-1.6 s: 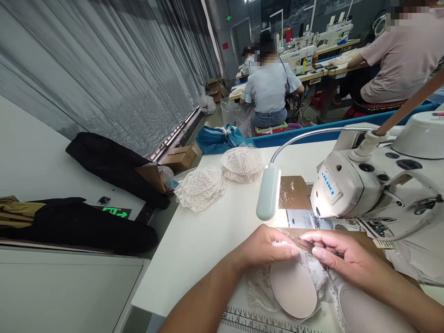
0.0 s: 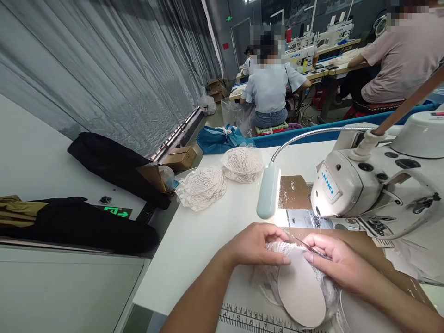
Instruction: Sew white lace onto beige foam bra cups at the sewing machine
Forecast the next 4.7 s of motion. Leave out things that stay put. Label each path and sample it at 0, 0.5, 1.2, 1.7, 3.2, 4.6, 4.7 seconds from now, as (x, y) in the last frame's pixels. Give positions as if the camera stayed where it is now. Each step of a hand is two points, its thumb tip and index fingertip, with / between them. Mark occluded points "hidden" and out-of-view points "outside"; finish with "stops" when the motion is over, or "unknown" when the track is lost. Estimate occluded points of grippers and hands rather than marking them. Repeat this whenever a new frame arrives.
dark metal thread snips: (311, 249) (322, 238) (307, 250) (307, 248) hidden hidden hidden
lace-covered beige bra cup: (300, 285) (302, 290) (298, 287) (298, 291) (228, 242) hidden hidden
left hand: (291, 266)/(291, 244) (305, 267)/(297, 263) (307, 261)/(305, 261) (306, 263)/(303, 262) (196, 229)/(206, 222) (429, 250)/(412, 213) (421, 243)/(411, 213)
right hand: (302, 250)/(305, 260) (306, 235)/(308, 244) (304, 249)/(301, 257) (306, 248)/(305, 253) unknown

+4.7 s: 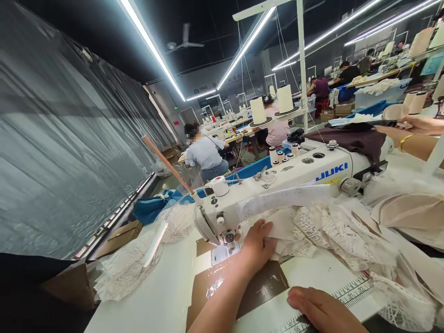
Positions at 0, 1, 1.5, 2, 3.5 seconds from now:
dark metal thread snips: hidden (301, 274) (295, 275) (288, 276) (288, 276)
lace-covered beige bra cup: hidden (274, 319) outside outside outside
left hand: (273, 242)/(270, 223) (227, 292)/(235, 289) (186, 322)/(181, 285) outside/(176, 332) outside

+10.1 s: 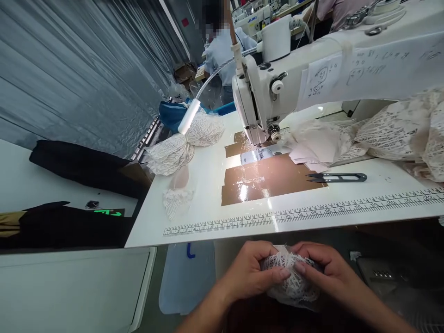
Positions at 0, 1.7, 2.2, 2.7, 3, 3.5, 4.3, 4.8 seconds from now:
lace-covered beige bra cup: (290, 276) (275, 247) (279, 245) (284, 243) (273, 248) (263, 223) (256, 198) (213, 165)
right hand: (294, 263)/(295, 275) (308, 274)/(312, 267) unknown

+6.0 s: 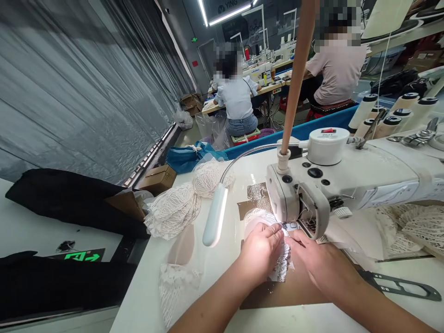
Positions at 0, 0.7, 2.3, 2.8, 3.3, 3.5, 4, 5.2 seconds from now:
beige foam cup with sheer mesh: hidden hidden (208, 275) (207, 254) (202, 266) stops
white lace and mesh bra cup: hidden hidden (237, 312) (262, 330) outside outside outside outside
left hand: (284, 242)/(289, 236) (280, 234)/(285, 228) outside (236, 284)/(230, 255) (260, 324)/(263, 327) outside/(285, 310) outside outside/(255, 305)
right hand: (312, 249)/(286, 238) (313, 251)/(287, 236) outside/(270, 286) unknown

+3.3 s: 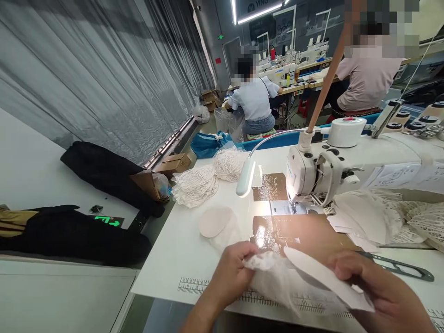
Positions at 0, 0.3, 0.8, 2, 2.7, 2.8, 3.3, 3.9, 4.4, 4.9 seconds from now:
white lace and mesh bra cup: (291, 285) (310, 287) (307, 287) (303, 289) (297, 292) (298, 292) (296, 281) (273, 218) (277, 221) (275, 214)
left hand: (268, 266)/(269, 271) (278, 300)/(292, 251) (285, 289)/(291, 273) (272, 289)/(266, 249) (299, 283)/(295, 274) (299, 278)/(296, 275) (282, 247)/(276, 257) (297, 234)/(297, 236) (295, 220)/(299, 218) (290, 215)/(294, 212)
right hand: (328, 282)/(334, 286) (303, 272)/(301, 277) unknown

